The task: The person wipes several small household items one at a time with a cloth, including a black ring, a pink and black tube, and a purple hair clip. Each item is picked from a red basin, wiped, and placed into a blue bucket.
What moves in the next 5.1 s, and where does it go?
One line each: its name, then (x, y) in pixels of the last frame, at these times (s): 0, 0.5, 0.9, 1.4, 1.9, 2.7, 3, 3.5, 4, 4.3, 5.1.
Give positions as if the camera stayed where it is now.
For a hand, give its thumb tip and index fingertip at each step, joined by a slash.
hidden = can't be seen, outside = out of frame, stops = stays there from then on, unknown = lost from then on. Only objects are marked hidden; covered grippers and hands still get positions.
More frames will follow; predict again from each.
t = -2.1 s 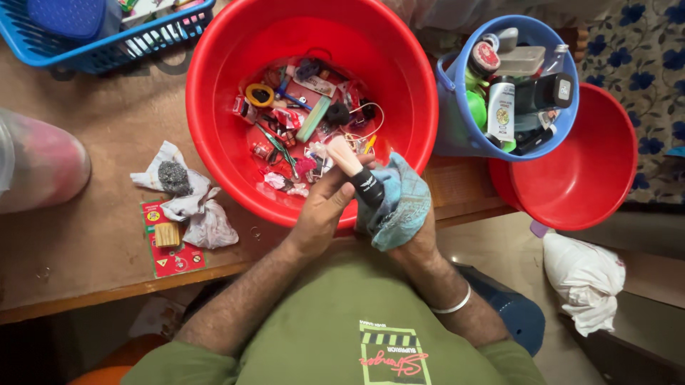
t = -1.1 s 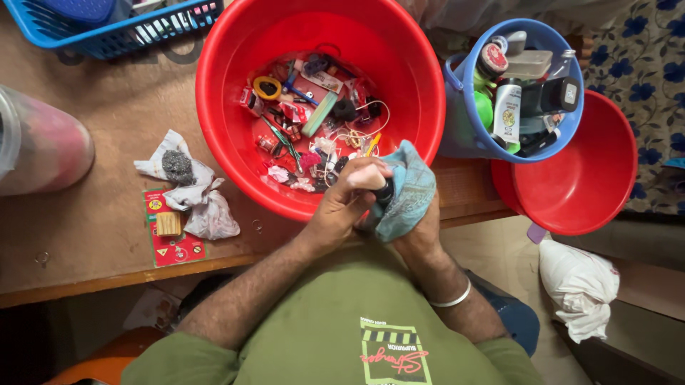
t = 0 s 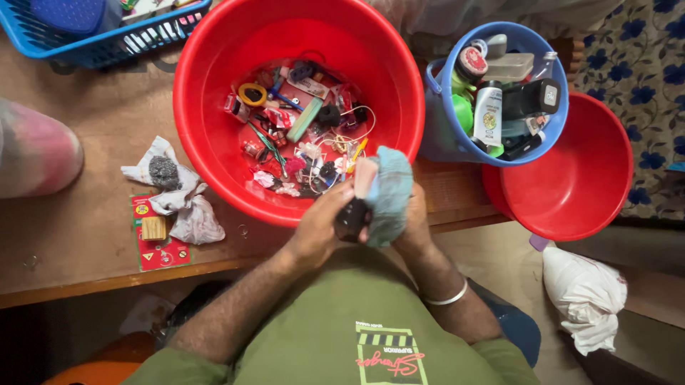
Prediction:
pink shaving brush with black handle: (358, 199) (376, 200) (371, 202) (363, 189) (369, 202) (371, 201) (379, 201) (382, 185) (388, 200) (371, 192) (381, 195)
light blue cloth: (390, 197) (406, 184) (393, 192) (399, 186) (399, 193) (396, 196) (404, 191) (414, 195) (412, 190) (399, 194) (407, 211)
left hand: (350, 190)/(376, 184) (371, 189)/(389, 202) (367, 189)/(386, 207) (362, 189)/(370, 182) (365, 196)/(381, 196) (371, 194)/(386, 201) (382, 193)/(395, 199) (370, 179)/(379, 180) (370, 183)/(390, 196) (352, 175)/(376, 187) (374, 210)/(366, 186)
right hand: (383, 184)/(371, 171) (402, 169)/(385, 155) (371, 180)/(373, 167) (398, 167)/(371, 168) (374, 189)/(369, 179) (380, 188)/(381, 173) (401, 171)/(391, 158) (402, 179)/(383, 171) (387, 191)/(382, 174) (389, 178)/(375, 173) (393, 201)/(391, 190)

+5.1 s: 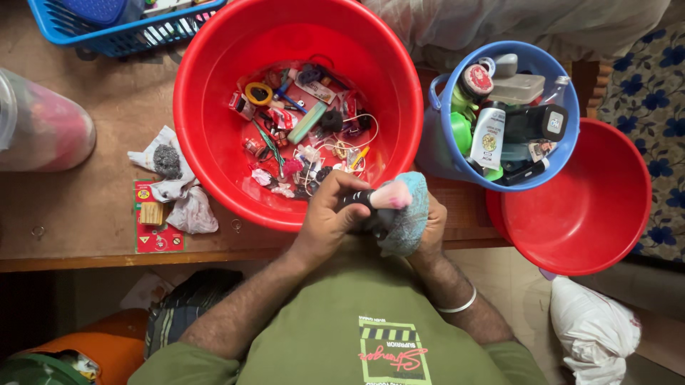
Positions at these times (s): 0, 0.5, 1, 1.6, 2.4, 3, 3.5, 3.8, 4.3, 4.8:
pink shaving brush with black handle: (376, 199) (385, 201) (374, 197) (390, 204) (379, 202) (367, 206) (368, 208) (344, 177) (360, 177) (360, 172)
light blue cloth: (402, 217) (398, 215) (402, 211) (413, 212) (425, 202) (415, 201) (390, 212) (414, 212) (361, 203) (379, 219)
left hand: (367, 213)/(362, 189) (378, 228)/(369, 204) (370, 215)/(358, 201) (383, 220)/(381, 211) (379, 221)/(359, 199) (365, 221)/(351, 212) (366, 219)/(347, 198) (325, 170)/(332, 180) (336, 181)/(354, 191) (358, 182)/(359, 178)
right hand: (389, 206)/(389, 195) (396, 198)/(382, 189) (384, 200)/(387, 179) (417, 195)/(406, 185) (445, 182)/(430, 173) (436, 179)/(424, 170) (407, 196)/(400, 188) (436, 194)/(429, 187) (365, 216)/(357, 203) (387, 205)/(376, 195)

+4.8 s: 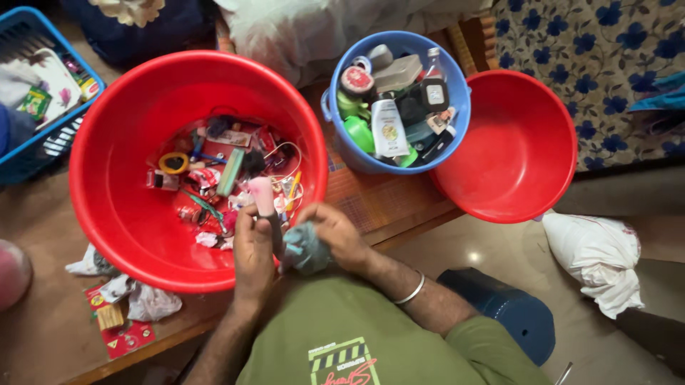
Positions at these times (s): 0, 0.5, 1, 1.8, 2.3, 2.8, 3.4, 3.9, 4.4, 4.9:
pink shaving brush with black handle: (267, 212) (371, 187) (469, 80) (439, 82) stops
light blue cloth: (305, 247) (357, 223) (376, 208) (385, 202) (327, 232) (324, 234) (315, 202) (313, 198) stops
black hair scrunchie: (253, 161) (253, 161) (253, 161) (253, 161) (253, 161) (253, 161) (253, 161) (234, 154) (203, 152) (203, 152)
left hand: (263, 223)/(271, 216) (336, 241)/(316, 204) (330, 232)/(323, 218) (335, 229)/(326, 216) (305, 247)/(309, 242) (272, 230)/(271, 232) (258, 190)/(254, 186) (257, 171)/(254, 160) (284, 188)/(280, 166) (270, 170)/(267, 172)
right hand: (308, 230)/(295, 225) (365, 188)/(361, 186) (453, 83)/(462, 90) (459, 119)/(458, 111) (353, 179)/(337, 179) (319, 221)/(311, 203) (296, 191)/(296, 177) stops

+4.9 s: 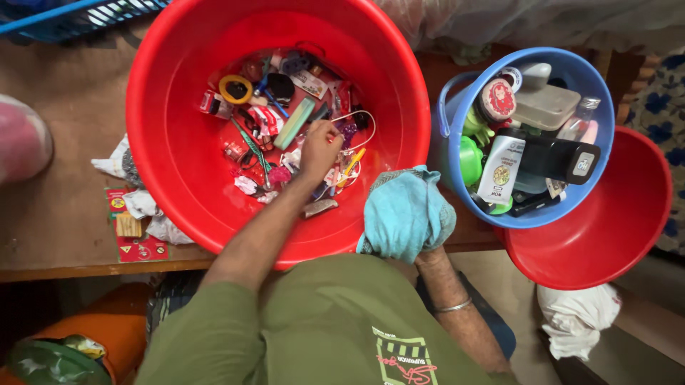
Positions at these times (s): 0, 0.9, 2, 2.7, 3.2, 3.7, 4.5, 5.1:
light blue cloth: (407, 214) (407, 235) (434, 265) (363, 272) (361, 275) (364, 275) (381, 301) (382, 288)
purple hair clip: (347, 130) (376, 247) (366, 270) (336, 252) (335, 261) (335, 272) (349, 283) (356, 286)
left hand: (341, 136)/(337, 136) (391, 261)/(384, 239) (351, 275)/(345, 269) (334, 278)/(323, 263) (335, 279)/(335, 280) (343, 288)/(341, 293) (344, 300)/(340, 303) (349, 302)/(344, 305)
right hand: (391, 201)/(390, 183) (404, 228)/(399, 216) (471, 240)/(442, 245) (347, 281)/(346, 263) (350, 287)/(350, 259) (369, 280)/(356, 259) (369, 307)/(359, 286) (375, 295)/(368, 278)

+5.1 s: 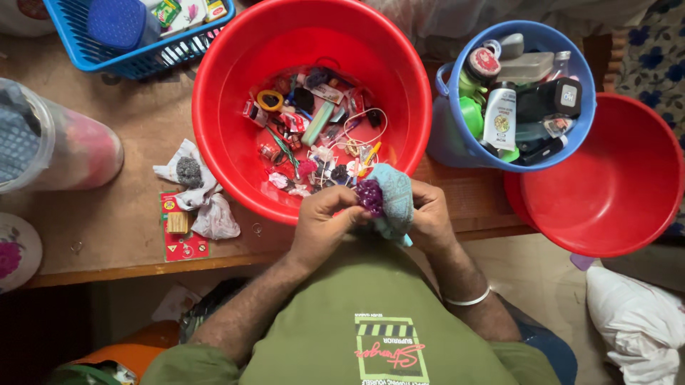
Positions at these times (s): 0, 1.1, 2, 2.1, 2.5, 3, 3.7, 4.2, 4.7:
light blue cloth: (393, 201) (379, 188) (373, 179) (373, 174) (374, 178) (369, 183) (365, 171) (377, 177) (376, 190)
purple hair clip: (369, 197) (352, 185) (357, 197) (358, 193) (358, 190) (351, 194) (348, 182) (362, 177) (357, 180)
left hand: (364, 209)/(360, 212) (345, 179)/(359, 166) (349, 183)/(369, 190) (349, 179)/(368, 190) (346, 179)/(366, 187) (341, 177)/(364, 165) (337, 169)/(359, 167) (353, 177)/(363, 156) (364, 195)/(350, 170)
right hand: (387, 205)/(380, 196) (375, 183)/(369, 176) (367, 169)/(367, 166) (369, 168)/(367, 164) (371, 160)/(369, 160) (368, 186)/(364, 174) (366, 177)/(362, 163) (379, 176)/(372, 167) (373, 197)/(369, 178)

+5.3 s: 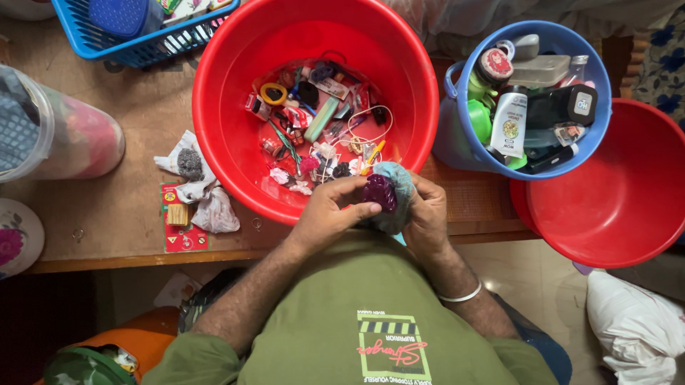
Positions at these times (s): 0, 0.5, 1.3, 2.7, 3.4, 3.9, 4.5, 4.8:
light blue cloth: (396, 197) (401, 194) (376, 200) (386, 189) (386, 195) (392, 198) (388, 199) (405, 198)
purple hair clip: (380, 194) (375, 192) (362, 204) (384, 214) (381, 208) (378, 210) (379, 207) (387, 212)
left hand: (375, 208)/(379, 189) (364, 201)/(370, 198) (358, 211)/(369, 208) (372, 225)/(377, 209) (369, 214)/(369, 208) (368, 208)/(374, 209) (366, 206)/(368, 207) (372, 212)/(374, 211)
right hand: (405, 186)/(389, 176) (406, 197)/(397, 183) (379, 220)/(373, 199) (386, 192)/(391, 180) (392, 212)/(388, 189) (392, 221)/(392, 204) (392, 217)/(389, 198) (402, 198)/(406, 184)

